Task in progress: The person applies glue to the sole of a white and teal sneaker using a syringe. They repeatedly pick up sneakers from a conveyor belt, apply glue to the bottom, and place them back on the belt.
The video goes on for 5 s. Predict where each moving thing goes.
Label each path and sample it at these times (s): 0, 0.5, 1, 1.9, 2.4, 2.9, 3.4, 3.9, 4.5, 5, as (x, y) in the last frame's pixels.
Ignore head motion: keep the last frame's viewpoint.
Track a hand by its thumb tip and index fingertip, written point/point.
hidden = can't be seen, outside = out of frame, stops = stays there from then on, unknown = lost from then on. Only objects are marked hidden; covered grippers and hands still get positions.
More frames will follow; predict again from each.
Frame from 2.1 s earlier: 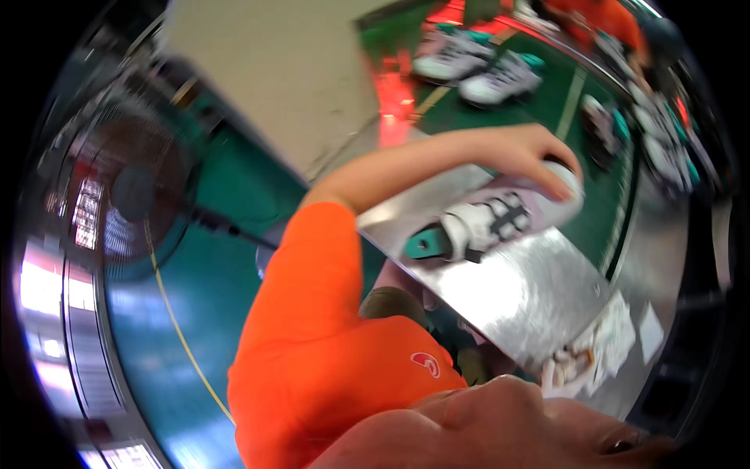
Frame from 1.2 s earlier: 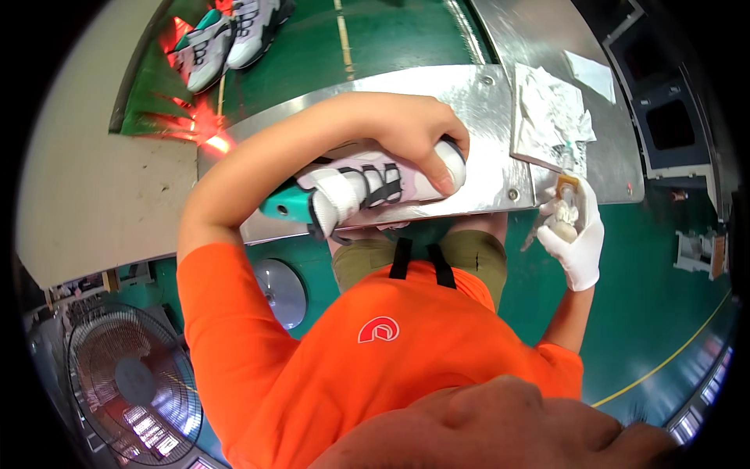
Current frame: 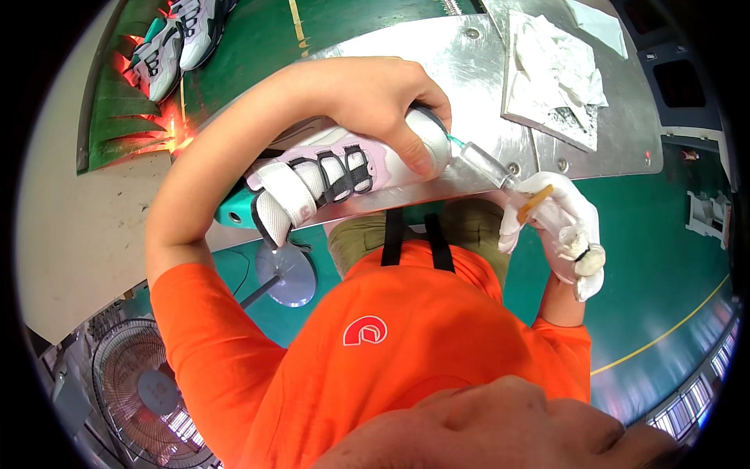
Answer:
glue syringe with teal tip: (523, 197) (494, 118) (543, 115) (565, 135) (567, 135) (549, 123) (544, 126) (558, 180) (540, 175) (551, 181)
white and teal sneaker: (334, 174) (335, 172) (320, 131) outside (218, 10) stops
white and teal sneaker: outside outside outside outside outside outside (349, 133) (358, 152) (362, 150) (365, 161)
left hand: (416, 169)/(433, 132) (422, 168)/(432, 126) (388, 92)/(400, 58) (248, 27)/(226, 7) outside outside (339, 210)/(325, 222) (328, 202)/(337, 180) (322, 199)/(337, 177) (338, 214)/(347, 198)
right hand: (580, 291)/(517, 181) (458, 211)/(511, 111) (486, 186)/(537, 103) (509, 171)/(561, 123) (510, 174)/(556, 130) (496, 170)/(544, 124) (518, 178)/(542, 113) (642, 304)/(552, 162) (624, 275)/(524, 159) (625, 268)/(539, 165)

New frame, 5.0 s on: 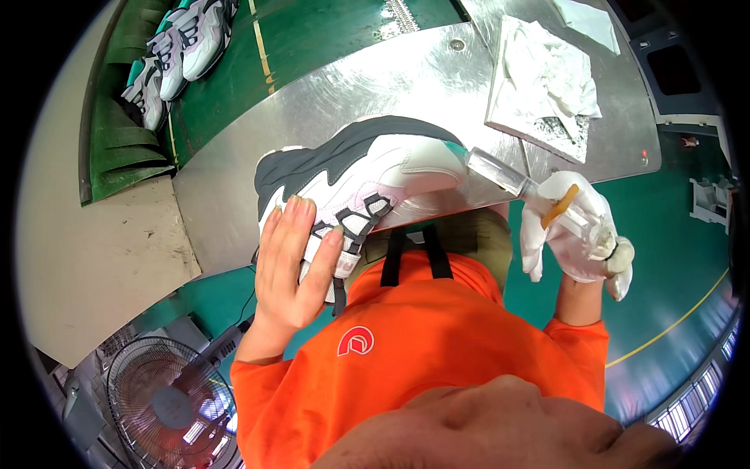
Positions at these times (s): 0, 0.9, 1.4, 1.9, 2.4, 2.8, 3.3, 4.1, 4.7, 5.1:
glue syringe with teal tip: (537, 199) (534, 220) (520, 239) (499, 213) (467, 189) (471, 188) (497, 125) (270, 93) (327, 106) (345, 108)
white and teal sneaker: (352, 188) (356, 185) (357, 187) (361, 155) (350, 123) (342, 124) (311, 132) (275, 158) (292, 162) (290, 160)
left hand: (329, 242)/(334, 228) (331, 245)/(337, 230) (330, 245)/(341, 227) (323, 222)/(320, 166) (292, 183)/(314, 96) (419, 80)/(424, 71) (309, 38)/(336, 3) (170, 123)/(198, 105) (184, 125)/(218, 108) (184, 124)/(218, 106)
right hand: (615, 288)/(525, 182) (594, 312)/(533, 201) (540, 347)/(517, 218) (492, 330)/(487, 243) (458, 274)/(455, 201) (462, 279)/(461, 189) (586, 314)/(493, 82) (285, 90)/(271, 87) (339, 102)/(321, 79) (362, 117)/(339, 72)

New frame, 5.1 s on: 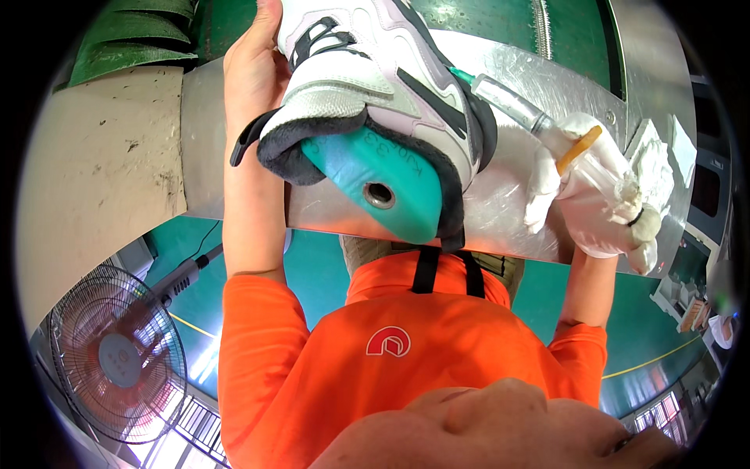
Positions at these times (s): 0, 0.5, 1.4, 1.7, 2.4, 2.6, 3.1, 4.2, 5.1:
glue syringe with teal tip: (553, 136) (633, 188) (618, 206) (623, 224) (637, 289) (629, 262) (636, 248) (600, 180) (619, 195)
white and teal sneaker: (375, 111) outside outside stops
white and teal sneaker: hidden hidden hidden (665, 79) (490, 169) (477, 160) (482, 149) (462, 143) (476, 150)
right hand: (596, 186)/(547, 80) (593, 251)/(631, 158) (568, 244)/(617, 192) (572, 261)/(621, 210) (635, 342)/(644, 278) (584, 302)/(629, 250) (631, 323)/(635, 228) (682, 280)/(606, 157) (687, 317)/(637, 188)

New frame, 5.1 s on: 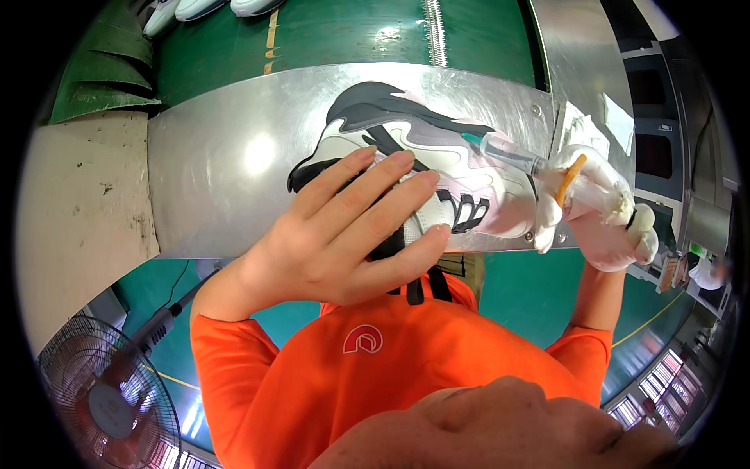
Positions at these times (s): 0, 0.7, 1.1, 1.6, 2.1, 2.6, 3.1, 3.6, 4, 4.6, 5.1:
glue syringe with teal tip: (551, 174) (576, 203) (571, 217) (554, 232) (552, 243) (557, 250) (547, 254) (507, 231) (503, 232) (593, 212) (445, 106)
white and teal sneaker: (416, 164) (422, 169) (441, 183) (429, 201) (427, 198) (427, 197) (442, 193) (458, 154) (459, 151) (421, 155) (308, 127)
left hand: (406, 232)/(438, 228) (394, 228)/(414, 215) (398, 233)/(430, 205) (399, 262)/(422, 248) (400, 263)/(417, 248) (394, 261)/(420, 248) (407, 263)/(432, 231) (392, 206)/(430, 123) (531, 128)/(510, 104) (482, 47)/(463, 1) (215, 21)/(263, 4)
right hand: (646, 259)/(567, 163) (649, 287)/(568, 186) (628, 285)/(560, 199) (596, 292)/(542, 219) (586, 306)/(547, 225) (585, 318)/(553, 233) (543, 329)/(538, 242) (493, 311)/(503, 243) (485, 318)/(497, 240) (573, 360)/(589, 208) (538, 256)/(423, 86)

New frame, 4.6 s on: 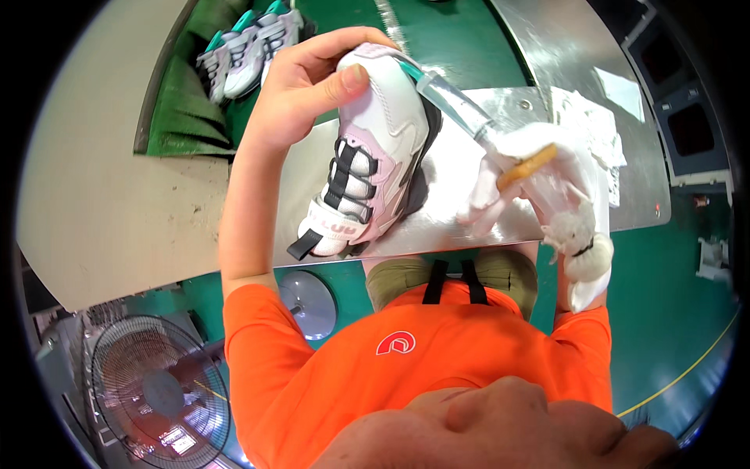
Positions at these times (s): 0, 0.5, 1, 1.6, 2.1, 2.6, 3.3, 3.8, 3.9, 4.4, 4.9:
glue syringe with teal tip: (498, 143) (382, 119) (594, 130) (473, 197) (474, 191) (492, 191) (511, 164) (568, 185) (591, 188) (589, 203) (574, 181)
white and teal sneaker: (373, 152) (334, 160) (380, 179) (401, 185) (401, 187) (393, 180) (389, 149) (347, 92) (321, 70) (280, 51) (280, 51)
left hand: (361, 77)/(384, 46) (258, 97)/(288, 81) (332, 218)/(307, 192) (399, 168)/(376, 141) (407, 176)/(375, 144) (399, 164)/(373, 141) (394, 141)/(358, 121) (357, 81)/(312, 73) (333, 56)/(284, 62) outside outside
right hand: (558, 317)/(500, 144) (456, 194)/(382, 112) (616, 244)/(604, 119) (428, 256)/(465, 186) (425, 253)/(464, 185) (441, 248)/(478, 187) (456, 223)/(506, 154) (517, 222)/(572, 167) (541, 231)/(593, 181) (529, 245)/(588, 198) (530, 219)/(574, 170)

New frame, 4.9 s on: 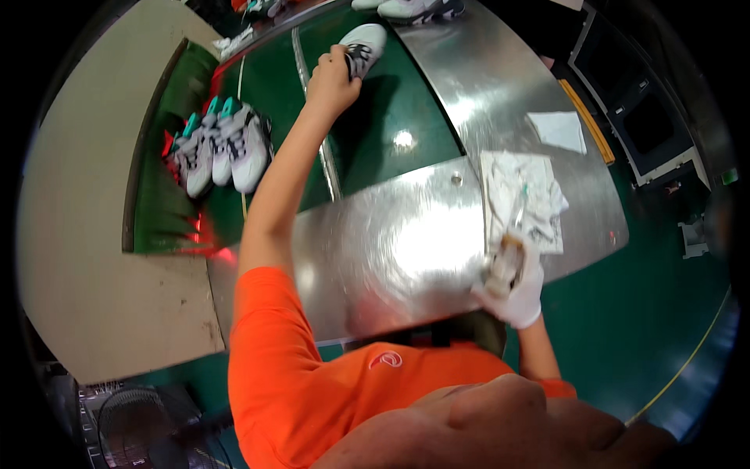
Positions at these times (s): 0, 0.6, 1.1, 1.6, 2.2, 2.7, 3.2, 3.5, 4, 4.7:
glue syringe with teal tip: (512, 240) (523, 258) (505, 241) (385, 271) (379, 273) (384, 274) (415, 267) (439, 266) (476, 272) (490, 284)
white and teal sneaker: (357, 54) (352, 293) (345, 295) (325, 291) (323, 291) (333, 290) (338, 289) (345, 287) (358, 286) (364, 299)
left hand: (356, 76)/(344, 51) (340, 332)/(350, 333) (349, 331)/(355, 340) (356, 338)/(347, 339) (357, 341)/(351, 341) (350, 335)/(350, 336) (346, 334)/(352, 333) (344, 332)/(352, 331) (340, 332)/(345, 324) (352, 345)/(366, 341)
right hand: (475, 284)/(510, 231) (515, 314)/(522, 248) (497, 284)/(504, 227) (445, 318)/(387, 260) (434, 320)/(384, 259) (431, 330)/(397, 257) (478, 312)/(431, 249) (517, 312)/(450, 251) (546, 315)/(480, 261) (560, 321)/(486, 278)

